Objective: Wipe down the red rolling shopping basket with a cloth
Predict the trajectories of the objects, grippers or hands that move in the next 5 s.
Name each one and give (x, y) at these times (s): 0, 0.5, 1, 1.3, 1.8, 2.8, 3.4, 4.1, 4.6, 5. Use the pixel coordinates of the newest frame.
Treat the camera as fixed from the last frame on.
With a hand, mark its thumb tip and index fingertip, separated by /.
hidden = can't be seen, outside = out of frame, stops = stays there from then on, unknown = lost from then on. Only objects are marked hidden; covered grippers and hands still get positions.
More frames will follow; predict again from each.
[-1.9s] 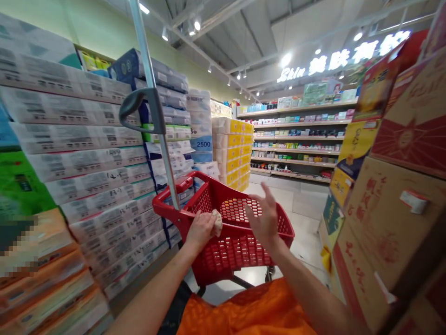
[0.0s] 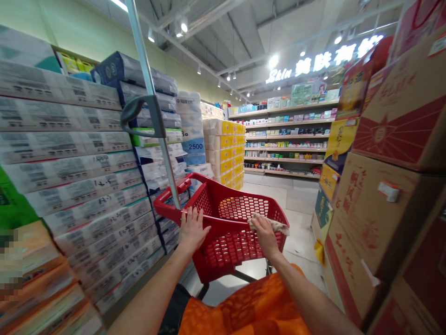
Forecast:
beige cleaning cloth: (272, 225) (244, 223) (246, 213) (273, 219) (261, 219) (281, 215) (272, 215) (270, 215) (243, 214) (172, 149)
left hand: (209, 225)/(202, 209) (240, 224)/(239, 222) (189, 212)/(189, 202) (182, 224)/(178, 206) (182, 228)/(181, 207) (199, 232)/(204, 211) (199, 232)/(201, 211) (201, 232)/(204, 212) (202, 233)/(205, 213) (178, 224)/(179, 206)
right hand: (258, 226)/(251, 221) (249, 217)/(247, 209) (252, 223)/(244, 215) (274, 229)/(267, 218) (263, 228)/(257, 217) (280, 224)/(274, 215) (278, 227)/(271, 216) (268, 227)/(261, 215) (244, 226)/(236, 214) (183, 170)/(171, 159)

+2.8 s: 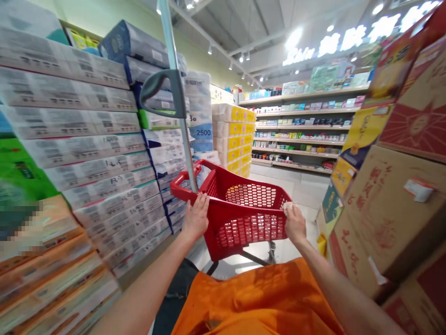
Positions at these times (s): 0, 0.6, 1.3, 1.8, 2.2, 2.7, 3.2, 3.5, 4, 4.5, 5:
red rolling shopping basket: (237, 209) (234, 211) (234, 211) (238, 212) (238, 216) (237, 220) (238, 210) stops
beige cleaning cloth: (287, 207) (277, 206) (276, 206) (248, 203) (178, 130) (185, 159) (202, 227) (211, 211) (232, 222) (250, 228) (267, 228)
left hand: (204, 216)/(209, 197) (203, 216)/(206, 197) (206, 217)/(209, 198) (206, 218)/(210, 199) (183, 207)/(185, 190) (181, 211)/(184, 192) (181, 233)/(187, 213) (193, 233)/(198, 213) (218, 236)/(224, 218) (239, 239)/(243, 220) (255, 242)/(261, 224)
right hand: (285, 216)/(279, 206) (282, 219)/(276, 207) (273, 217)/(266, 205) (248, 214)/(241, 202) (189, 153)/(177, 141) (194, 180)/(181, 172) (208, 235)/(196, 229) (217, 225)/(206, 217) (237, 232)/(226, 223) (257, 236)/(247, 228) (274, 237)/(265, 227)

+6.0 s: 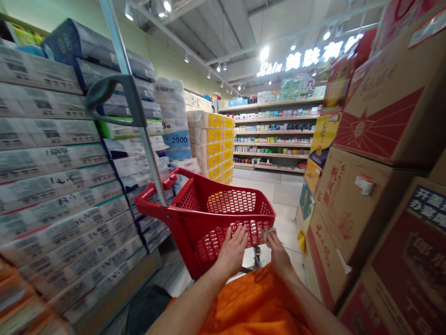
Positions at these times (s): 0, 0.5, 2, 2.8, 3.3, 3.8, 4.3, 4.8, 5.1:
beige cleaning cloth: (269, 234) (245, 238) (172, 215) (216, 211) (222, 211) (211, 208) (212, 209) (237, 209) (263, 209)
left hand: (244, 253)/(249, 233) (226, 249)/(231, 228) (161, 257)/(168, 232) (180, 230)/(184, 210) (184, 231)/(186, 209) (189, 228)/(192, 208) (195, 229)/(199, 210) stops
right hand: (274, 245)/(265, 233) (253, 245)/(244, 233) (184, 233)/(171, 224) (224, 223)/(212, 209) (228, 222)/(219, 209) (220, 219)/(211, 206) (222, 220)/(211, 208) (246, 217)/(238, 208) (265, 218)/(258, 207)

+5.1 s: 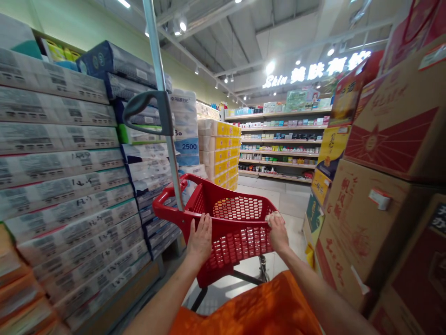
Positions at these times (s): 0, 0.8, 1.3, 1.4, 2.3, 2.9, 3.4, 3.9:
red rolling shopping basket: (223, 229) (227, 227) (225, 231) (225, 231) (226, 233) (227, 227) (233, 222) (235, 217)
beige cleaning cloth: (272, 219) (252, 218) (216, 213) (191, 210) (173, 187) (198, 211) (205, 246) (223, 207)
left hand: (208, 238)/(211, 218) (200, 235)/(203, 215) (176, 227)/(176, 208) (176, 228)/(177, 208) (171, 231)/(172, 208) (174, 219)/(176, 202) (183, 215)/(186, 204) (208, 217)/(205, 205)
right hand: (274, 228)/(267, 217) (253, 228)/(245, 214) (223, 225)/(215, 209) (201, 223)/(193, 210) (184, 199)/(172, 194) (206, 224)/(193, 217) (213, 251)/(200, 247) (229, 227)/(223, 214)

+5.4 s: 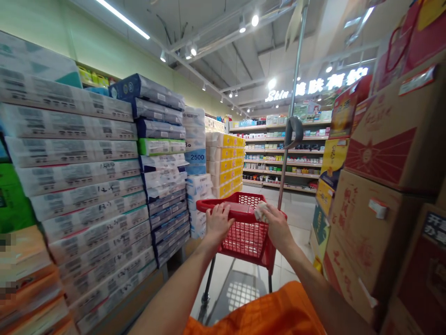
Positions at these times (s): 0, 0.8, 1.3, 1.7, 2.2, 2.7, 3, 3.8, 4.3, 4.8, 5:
red rolling shopping basket: (242, 228) (240, 227) (237, 228) (238, 226) (238, 225) (238, 227) (240, 225) (240, 226) (240, 227) (237, 224) (231, 220)
beige cleaning cloth: (261, 211) (235, 203) (237, 201) (216, 202) (211, 202) (205, 201) (227, 202) (219, 201) (228, 201) (249, 201) (270, 206)
left hand: (233, 217)/(230, 206) (224, 224)/(225, 207) (249, 211)/(246, 201) (216, 212)/(222, 205) (212, 209)/(216, 204) (207, 210)/(212, 204) (224, 213)/(228, 204) (222, 209)/(225, 201) (229, 210)/(230, 202) (253, 211)/(254, 203) (271, 216)/(274, 208)
right hand: (272, 220)/(261, 210) (236, 214)/(229, 205) (247, 217)/(247, 197) (260, 212)/(258, 205) (262, 216)/(258, 208) (264, 219)/(258, 210) (265, 219)/(258, 209) (275, 213)/(268, 207) (275, 213)/(269, 208) (277, 212)/(270, 206) (276, 211)/(277, 199)

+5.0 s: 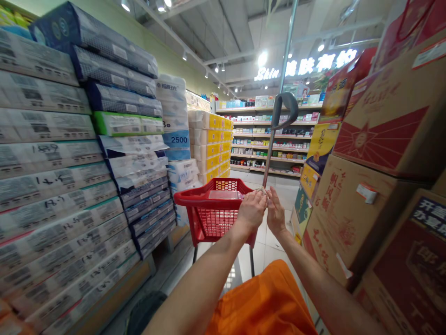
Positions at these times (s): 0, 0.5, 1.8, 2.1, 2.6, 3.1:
red rolling shopping basket: (220, 210) (222, 215) (228, 214) stops
beige cleaning cloth: (262, 194) (256, 196) (223, 192) (195, 191) (196, 191) (200, 192)
left hand: (264, 204)/(266, 195) (253, 205)/(258, 196) (218, 203)/(225, 194) (195, 201)/(200, 192) (197, 202)/(201, 192) (200, 201)/(204, 192)
right hand: (269, 199)/(269, 186) (269, 199)/(268, 186) (254, 200)/(249, 194) (254, 200)/(249, 194) (255, 201)/(249, 195) (251, 200)/(247, 193)

